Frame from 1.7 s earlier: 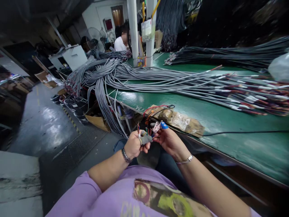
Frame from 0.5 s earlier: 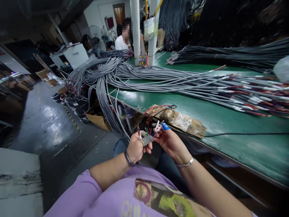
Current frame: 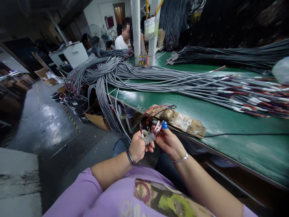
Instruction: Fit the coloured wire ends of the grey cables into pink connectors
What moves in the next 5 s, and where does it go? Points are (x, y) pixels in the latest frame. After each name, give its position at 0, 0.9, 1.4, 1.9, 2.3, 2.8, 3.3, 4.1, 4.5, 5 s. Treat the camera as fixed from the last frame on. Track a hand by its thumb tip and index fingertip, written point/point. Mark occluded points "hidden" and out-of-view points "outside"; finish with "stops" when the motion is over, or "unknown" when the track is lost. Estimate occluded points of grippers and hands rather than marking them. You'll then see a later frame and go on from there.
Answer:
grey cable with coloured wire ends: (148, 137) (149, 146) (147, 142) (147, 142) (146, 142) (148, 137) (149, 137) (149, 137) (149, 138) (146, 139)
left hand: (155, 135)/(150, 139) (160, 149)/(154, 150) (155, 140)/(151, 144) (155, 140)/(150, 145) (153, 140)/(149, 144) (155, 135)/(152, 139) (158, 136)/(153, 139) (156, 135)/(152, 138) (157, 135)/(152, 139) (152, 136)/(150, 139)
right hand: (164, 122)/(154, 127) (152, 143)/(152, 144) (155, 140)/(153, 140) (153, 138)/(154, 140) (154, 138)/(154, 141) (165, 123)/(159, 129) (165, 121)/(156, 125) (164, 122)/(155, 126) (166, 121)/(156, 126) (164, 123)/(158, 125)

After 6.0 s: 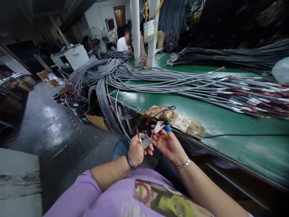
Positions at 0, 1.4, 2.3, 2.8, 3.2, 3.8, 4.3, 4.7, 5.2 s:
left hand: (152, 138)/(149, 141) (153, 140)/(151, 145) (154, 133)/(154, 139) (155, 133)/(155, 139) (155, 134)/(154, 139) (152, 137)/(151, 141) (151, 131)/(150, 137) (152, 131)/(152, 136) (153, 135)/(152, 137)
right hand: (167, 125)/(157, 129) (154, 141)/(156, 144) (163, 125)/(162, 132) unknown

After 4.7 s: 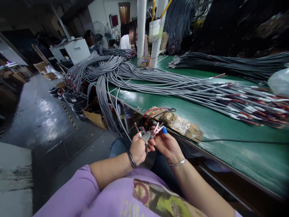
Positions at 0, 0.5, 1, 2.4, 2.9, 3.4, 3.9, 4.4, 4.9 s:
grey cable with coloured wire ends: (145, 136) (146, 138) (142, 142) (143, 154) (141, 148) (145, 148) (147, 148) (146, 148) (147, 140)
left hand: (151, 132)/(151, 137) (152, 136)/(151, 138) (147, 139)/(150, 142) (150, 154)/(146, 156) (145, 146)/(143, 150) (151, 147)/(147, 152) (155, 149)/(150, 153) (153, 146)/(147, 152) (155, 139)/(149, 144)
right hand: (161, 127)/(153, 127) (164, 127)/(154, 129) (165, 135)/(162, 138) (147, 149)/(149, 152) (149, 146)/(148, 148) (148, 143)/(149, 146) (152, 143)/(151, 144) (162, 136)/(158, 140) (164, 124)/(157, 131)

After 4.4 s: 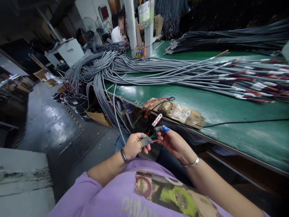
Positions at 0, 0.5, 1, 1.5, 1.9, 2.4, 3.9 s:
grey cable with coloured wire ends: (147, 140) (147, 133) (150, 133) (148, 135) (147, 131) (148, 133) (148, 134)
left hand: (153, 138)/(149, 144) (154, 131)/(149, 136) (157, 130)/(152, 135) (153, 132)/(151, 137) (152, 129)/(150, 132) (153, 129)/(151, 134) (153, 131)/(151, 136)
right hand: (162, 127)/(158, 131) (162, 115)/(156, 123) (164, 112)/(156, 120) (158, 118)/(156, 122) (161, 113)/(155, 120) (163, 115)/(156, 122) (161, 117)/(155, 121)

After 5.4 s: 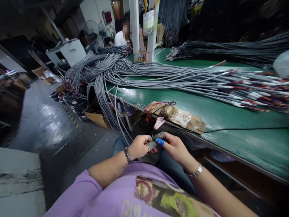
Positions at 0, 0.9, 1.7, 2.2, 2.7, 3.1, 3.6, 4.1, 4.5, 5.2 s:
grey cable with coloured wire ends: (152, 143) (146, 138) (149, 140) (149, 140) (151, 143) (150, 143) (148, 140) (147, 139) stops
left hand: (161, 144)/(156, 147) (151, 135)/(149, 137) (156, 139)/(153, 143) (155, 138)/(152, 143) (160, 144)/(155, 148) (159, 142)/(153, 147) (155, 138)/(152, 143) (152, 137)/(150, 140) stops
right hand: (154, 141)/(155, 141) (154, 138)/(154, 139) (154, 136)/(155, 139) (153, 137)/(152, 137) (165, 129)/(163, 138) (154, 139)/(155, 140) (154, 138)/(155, 141) (153, 139)/(156, 141) (160, 135)/(159, 140) (154, 137)/(156, 140)

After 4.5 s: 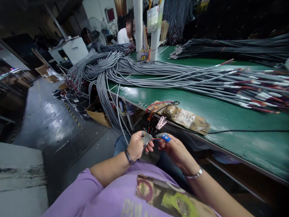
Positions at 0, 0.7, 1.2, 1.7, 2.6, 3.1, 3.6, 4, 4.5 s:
grey cable with coloured wire ends: (147, 138) (148, 138) (149, 136) (152, 135) stops
left hand: (152, 136)/(150, 139) (153, 136)/(150, 139) (154, 134)/(151, 138) (159, 132)/(154, 137) (156, 133)/(152, 138) (158, 132)/(153, 136) (154, 133)/(151, 137) (155, 130)/(153, 134) (155, 131)/(153, 136)
right hand: (163, 135)/(161, 141) (156, 138)/(158, 140) (163, 122)/(159, 127) (167, 116)/(159, 122) (169, 119)/(160, 124) (167, 117)/(159, 121) (166, 120)/(160, 124) (165, 120)/(154, 126) (169, 120)/(160, 125)

